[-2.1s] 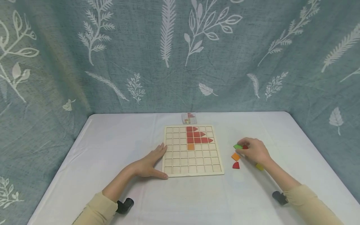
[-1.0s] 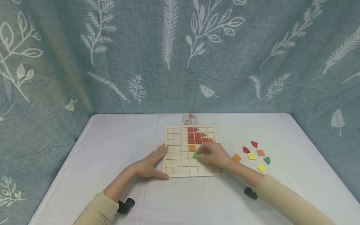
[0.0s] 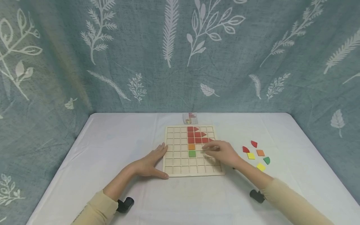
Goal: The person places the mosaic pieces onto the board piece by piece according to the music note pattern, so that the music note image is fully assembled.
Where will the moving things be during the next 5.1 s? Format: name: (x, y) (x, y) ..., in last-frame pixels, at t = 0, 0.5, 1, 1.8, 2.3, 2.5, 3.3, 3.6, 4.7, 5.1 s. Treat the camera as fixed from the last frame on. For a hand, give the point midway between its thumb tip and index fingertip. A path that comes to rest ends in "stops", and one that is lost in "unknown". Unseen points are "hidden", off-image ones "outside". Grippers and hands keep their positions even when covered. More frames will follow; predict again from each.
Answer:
orange square tile: (236, 157) (236, 157) (238, 159) (224, 154) (195, 161) stops
right hand: (196, 149) (221, 154) (229, 157) (216, 153) (190, 161) (187, 162) (202, 159) (229, 160) (225, 161) (225, 161)

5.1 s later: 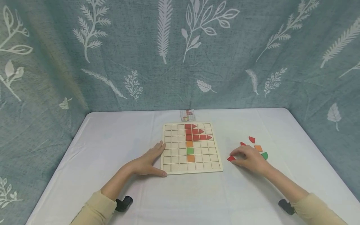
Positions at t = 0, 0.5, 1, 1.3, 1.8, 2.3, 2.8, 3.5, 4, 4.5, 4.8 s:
red quarter-circle tile: (231, 159) (209, 163) (192, 167) stops
yellow square tile: (248, 152) (248, 152) (248, 152) (248, 152) (248, 152) (248, 152) (248, 152) (230, 153) (195, 159) (181, 161) (181, 160)
right hand: (223, 157) (201, 161) (184, 164) (184, 164) (187, 160) (220, 148) (239, 149) (223, 152) (188, 157) (176, 161) (177, 160)

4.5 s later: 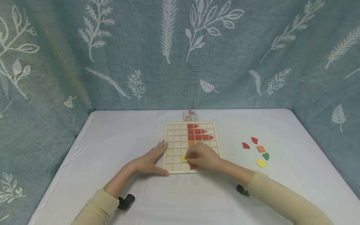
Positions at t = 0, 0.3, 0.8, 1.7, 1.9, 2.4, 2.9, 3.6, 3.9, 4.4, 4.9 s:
yellow square tile: (261, 163) (261, 163) (261, 163) (261, 163) (259, 163) (229, 160) (199, 165) (184, 166) stops
right hand: (179, 159) (180, 158) (202, 154) (251, 162) (249, 161) (220, 158) (192, 164) (178, 166) (181, 163) (205, 152) (241, 147)

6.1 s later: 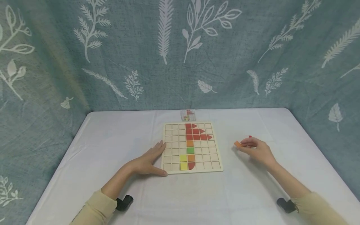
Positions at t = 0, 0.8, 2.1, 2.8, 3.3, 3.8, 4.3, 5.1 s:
orange square tile: (238, 145) (187, 157) (175, 159) stops
dark green quarter-circle tile: (263, 156) (263, 156) (263, 156) (263, 156) (260, 155) (255, 155) (250, 153) (215, 157)
right hand: (231, 144) (181, 156) (190, 156) (249, 155) (251, 154) (248, 150) (239, 150) (207, 156)

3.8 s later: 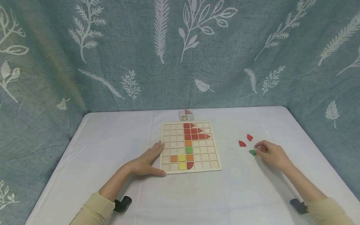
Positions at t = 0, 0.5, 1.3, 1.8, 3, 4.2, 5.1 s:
dark green quarter-circle tile: (253, 153) (248, 151) (214, 155) (178, 166) (174, 167) stops
red quarter-circle tile: (242, 144) (242, 144) (242, 144) (242, 144) (242, 144) (241, 144) (206, 146)
right hand: (246, 148) (237, 148) (206, 154) (171, 166) (190, 157) (233, 144) (197, 148)

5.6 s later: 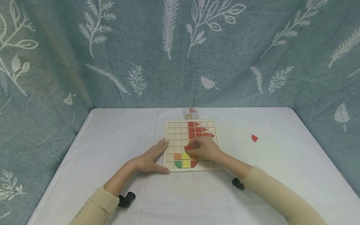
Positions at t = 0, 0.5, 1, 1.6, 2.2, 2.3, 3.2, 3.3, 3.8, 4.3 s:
red quarter-circle tile: (254, 137) (254, 137) (254, 137) (251, 139) (241, 137) (234, 136) (177, 148) stops
right hand: (180, 148) (178, 148) (214, 138) (244, 137) (234, 138) (226, 138) (171, 147) (170, 148) (171, 147) (205, 124)

